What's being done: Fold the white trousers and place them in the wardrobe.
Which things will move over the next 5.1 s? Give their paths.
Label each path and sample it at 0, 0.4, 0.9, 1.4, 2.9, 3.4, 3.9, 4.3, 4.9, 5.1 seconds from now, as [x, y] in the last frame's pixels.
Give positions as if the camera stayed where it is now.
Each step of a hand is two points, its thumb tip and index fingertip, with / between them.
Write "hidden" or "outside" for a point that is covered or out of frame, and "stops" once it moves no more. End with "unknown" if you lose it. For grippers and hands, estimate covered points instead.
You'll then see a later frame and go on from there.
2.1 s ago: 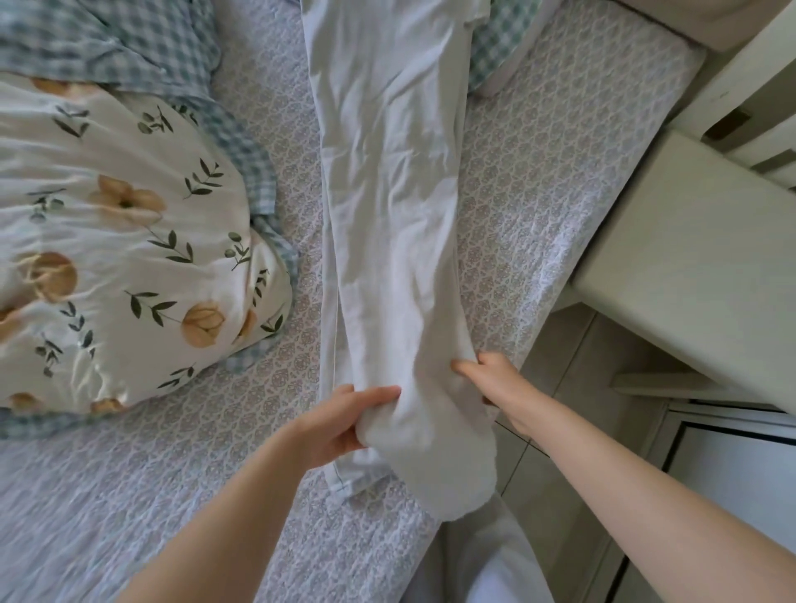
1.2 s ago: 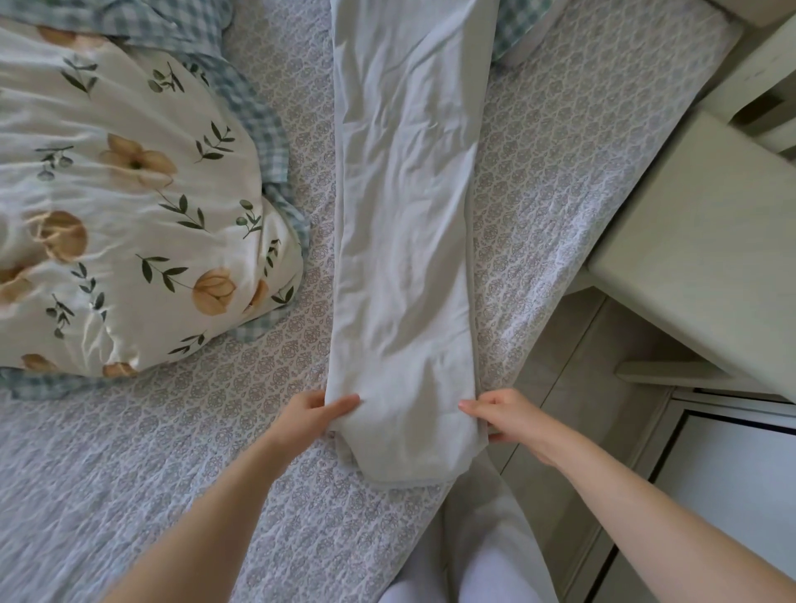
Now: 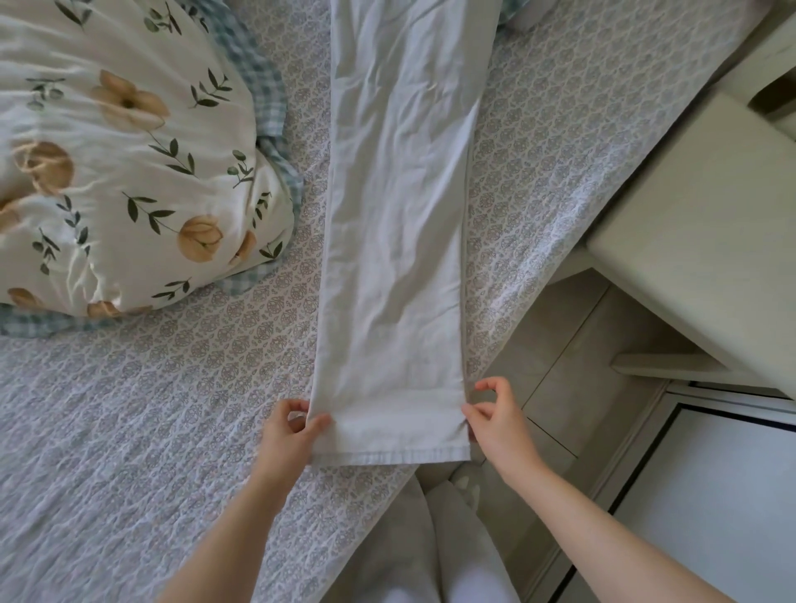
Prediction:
white trousers: [398, 187] [401, 102] [402, 76] [403, 93] [472, 355] [431, 176] [413, 187] [412, 193] [416, 173] [405, 171]
left hand: [325, 414]/[315, 411] [300, 315]/[313, 319] [339, 220]/[332, 215] [336, 261]/[334, 260] outside [306, 189]/[324, 235] [363, 249]/[360, 231] [444, 193]/[435, 153] [439, 215]/[422, 209] [443, 197]/[412, 177]
right hand: [465, 407]/[473, 393] [472, 304]/[456, 303] [456, 227]/[452, 235] [456, 267]/[452, 282] outside/[589, 551] [567, 182]/[547, 230] [488, 265]/[487, 275] [522, 178]/[525, 178] [478, 174]/[495, 178] [453, 148]/[454, 185]

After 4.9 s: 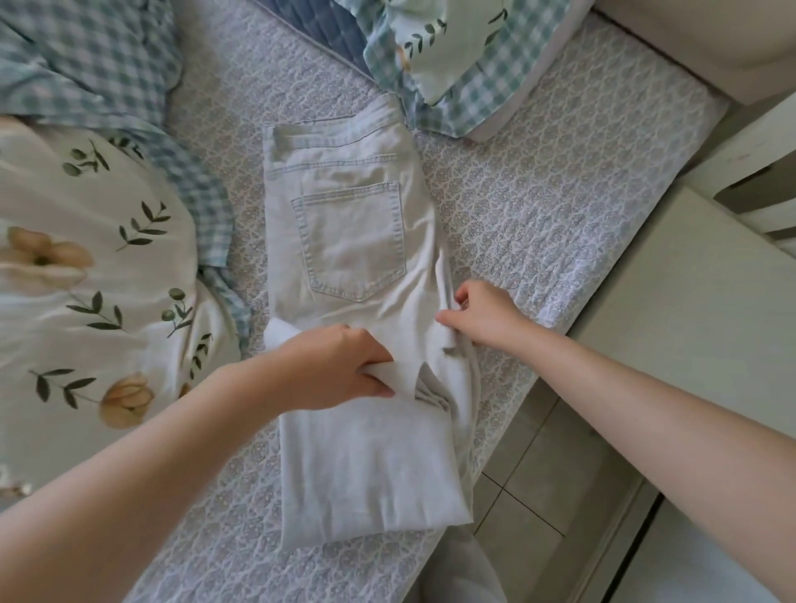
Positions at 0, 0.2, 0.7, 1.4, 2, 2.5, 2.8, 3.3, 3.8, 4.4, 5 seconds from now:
white trousers: [367, 323] [355, 324] [359, 315] [359, 311] [363, 315] [367, 348] [374, 361] [361, 266] [363, 274] [364, 274] [367, 282]
left hand: [388, 390]/[367, 392] [390, 375]/[353, 365] [415, 310]/[375, 311] [268, 353]/[328, 314] [295, 389]/[343, 345] [306, 429]/[352, 388] [285, 407]/[300, 384] [286, 320]/[293, 328] [291, 341]/[306, 349] [288, 282]/[269, 290] [286, 291]/[291, 296]
right hand: [436, 313]/[455, 313] [407, 290]/[413, 318] [417, 312]/[422, 314] [462, 319]/[401, 311] [447, 364]/[388, 342] [449, 397]/[390, 377] [445, 340]/[434, 354] [426, 285]/[428, 300] [434, 296]/[444, 315] [423, 253]/[445, 252] [442, 250]/[442, 266]

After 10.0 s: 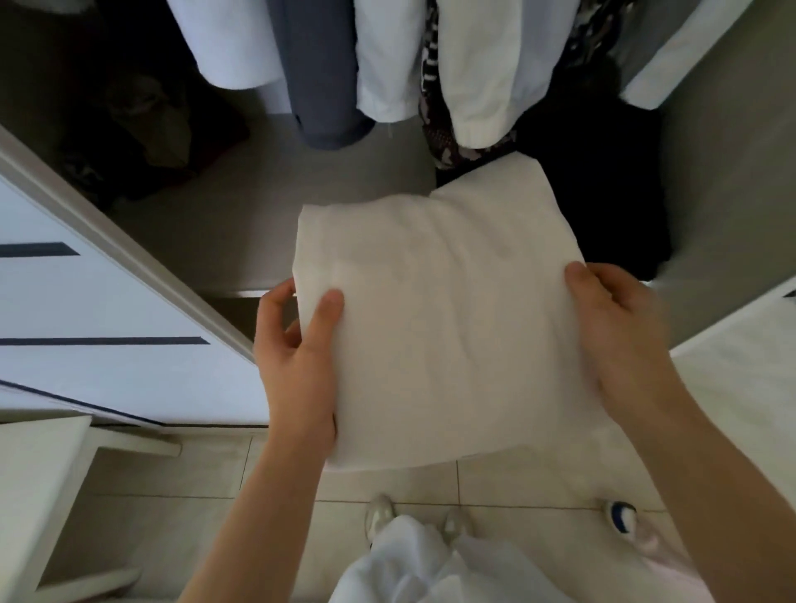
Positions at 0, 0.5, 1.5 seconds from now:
white trousers: [442, 317] [525, 202] [549, 198]
left hand: [334, 294]/[312, 283] [409, 128]/[386, 120] [466, 196]/[450, 185]
right hand: [575, 262]/[557, 281] [661, 131]/[646, 161] [656, 163]/[666, 156]

